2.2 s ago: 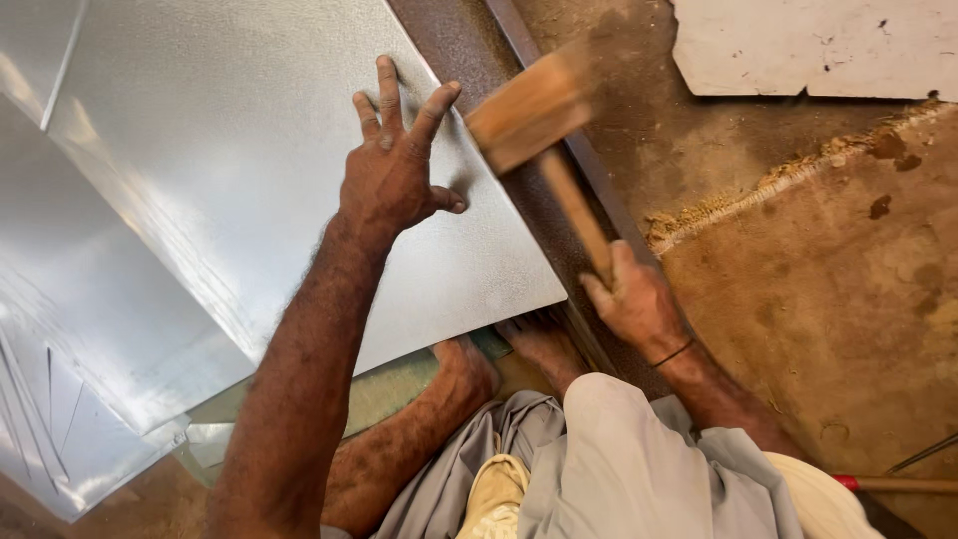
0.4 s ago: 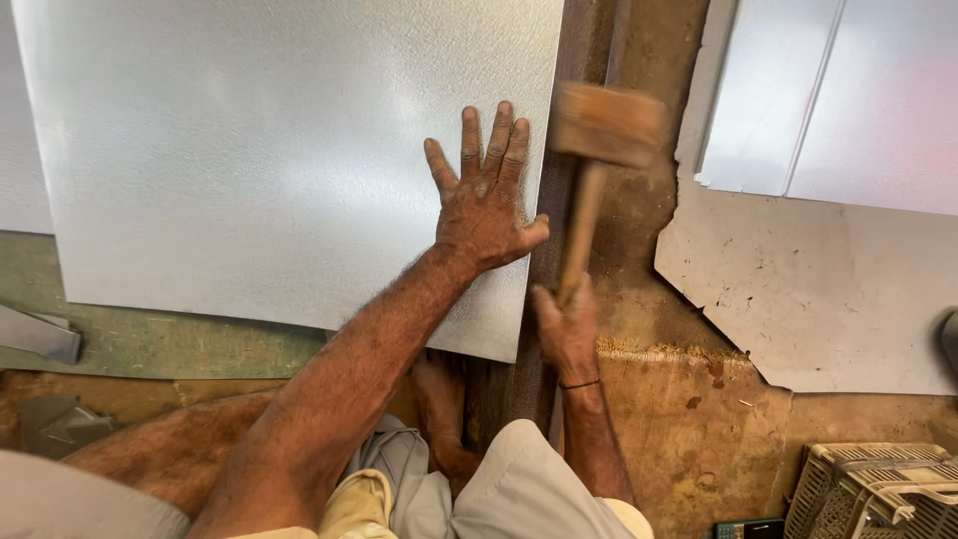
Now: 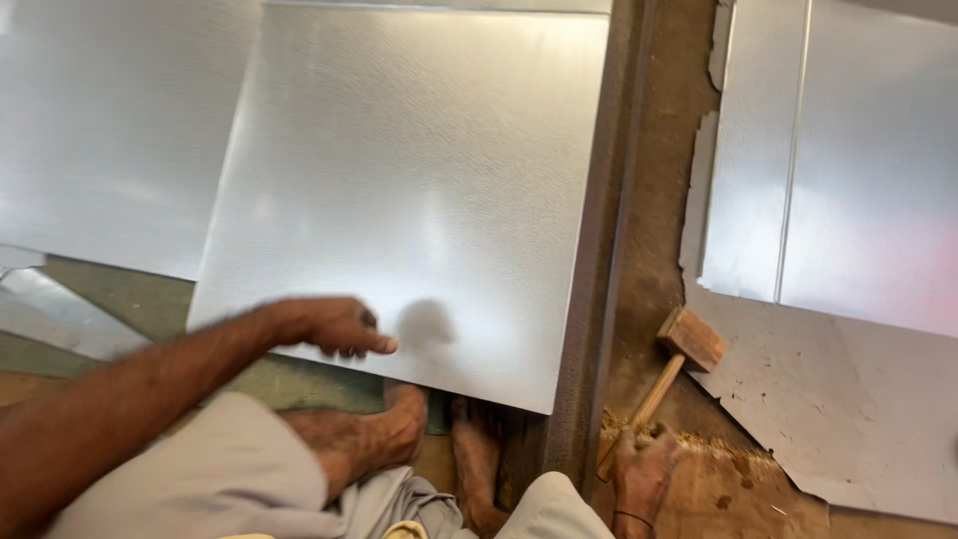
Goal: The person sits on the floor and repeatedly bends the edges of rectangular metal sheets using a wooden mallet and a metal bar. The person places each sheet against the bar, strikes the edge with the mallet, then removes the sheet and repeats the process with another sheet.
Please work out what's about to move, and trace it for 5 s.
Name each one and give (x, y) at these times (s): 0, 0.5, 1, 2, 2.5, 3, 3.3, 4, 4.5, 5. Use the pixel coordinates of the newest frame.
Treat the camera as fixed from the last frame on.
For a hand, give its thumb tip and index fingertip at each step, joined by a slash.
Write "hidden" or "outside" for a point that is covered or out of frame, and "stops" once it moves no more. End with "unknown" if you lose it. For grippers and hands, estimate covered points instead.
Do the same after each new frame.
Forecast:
wooden mallet: (681, 356) (743, 347) stops
grooved galvanized metal sheet: (419, 202) (426, 211) (321, 188) (263, 90) (270, 93) (279, 81) (232, 66) (179, 59) (179, 59) (211, 56)
stack of grooved metal sheets: (112, 135) (112, 135) (112, 135) hidden hidden hidden hidden (483, 100) (478, 67) (243, 78)
left hand: (398, 344)/(377, 346) (335, 352)/(356, 365) (288, 359)/(290, 359) (151, 239)/(146, 251) (105, 226)/(75, 230) (131, 214)/(88, 223) (41, 166)/(30, 187) (283, 257)/(275, 243) (241, 238)/(257, 254) (229, 218)/(247, 234)
right hand: (627, 427)/(653, 431) (566, 374)/(583, 362) (382, 405)/(394, 383) (503, 160)/(530, 125) (525, 171)/(529, 154) (541, 171)/(544, 157) (538, 178)/(547, 165) (505, 177)/(530, 161) (431, 178)/(447, 126) (457, 157)/(470, 139)

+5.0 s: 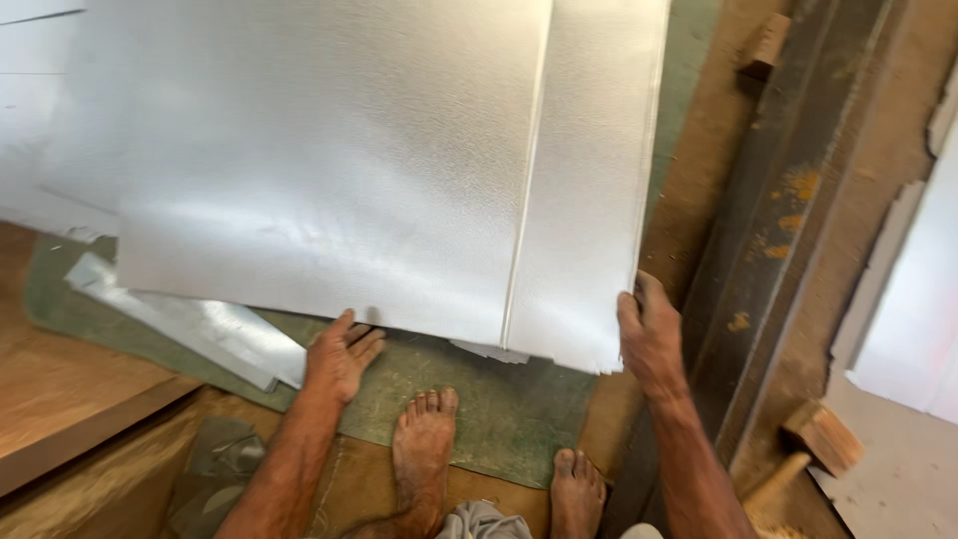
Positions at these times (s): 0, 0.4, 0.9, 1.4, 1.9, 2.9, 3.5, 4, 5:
grooved galvanized metal sheet: (382, 165) (360, 168) (240, 33) stops
grooved galvanized metal sheet: (916, 292) (916, 292) (916, 292) outside outside (706, 233) (672, 241) (656, 220) (606, 186)
stack of grooved metal sheets: (389, 172) (365, 176) (223, 47) stops
left hand: (349, 311)/(352, 318) (301, 283)/(309, 285) unknown
right hand: (621, 295)/(629, 272) (586, 336)/(596, 304) (928, 393)/(944, 386) (893, 338)/(924, 342) outside (705, 495)/(718, 496) (685, 494)/(700, 494) (682, 472)/(694, 471) (725, 369)/(741, 343)

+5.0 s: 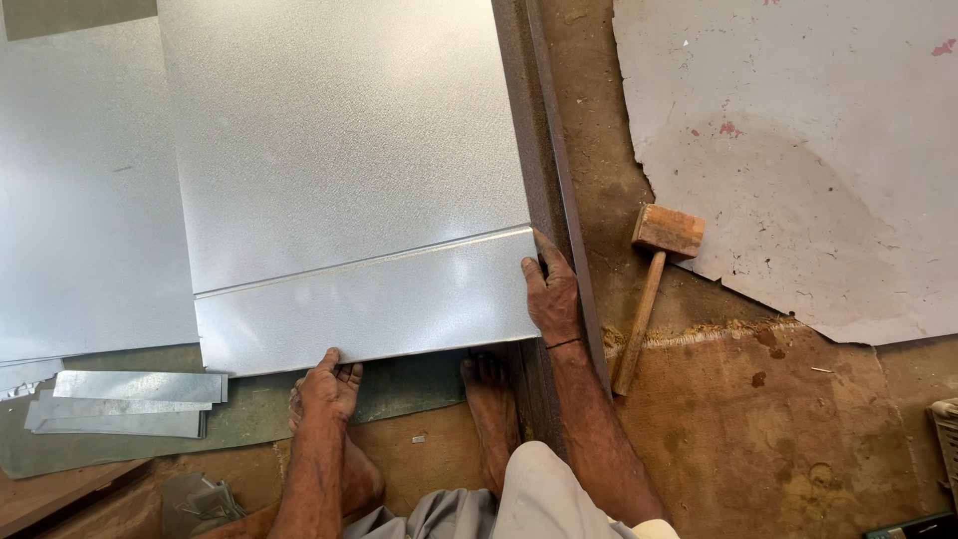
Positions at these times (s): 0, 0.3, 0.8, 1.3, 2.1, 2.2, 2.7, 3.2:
wooden mallet: (662, 252) (662, 252) (662, 252) (644, 248) (578, 233) (614, 241) (624, 238) (579, 249)
grooved galvanized metal sheet: (352, 165) (355, 172) (356, 205) (357, 219) (359, 234) (363, 236) (363, 243) (361, 250)
left hand: (332, 347)/(338, 349) (330, 348)/(337, 348) (436, 364)/(421, 355) (514, 303)/(536, 289) (510, 305)/(528, 292) (509, 306)/(528, 293) (510, 313)/(527, 299) (508, 313)/(523, 303)
right hand: (527, 258)/(535, 228) (527, 263)/(533, 234) (527, 269)/(533, 250) (619, 334)/(629, 332) (572, 360)/(575, 356) (576, 358)/(580, 356) (575, 360)/(586, 358) (574, 372)/(583, 371)

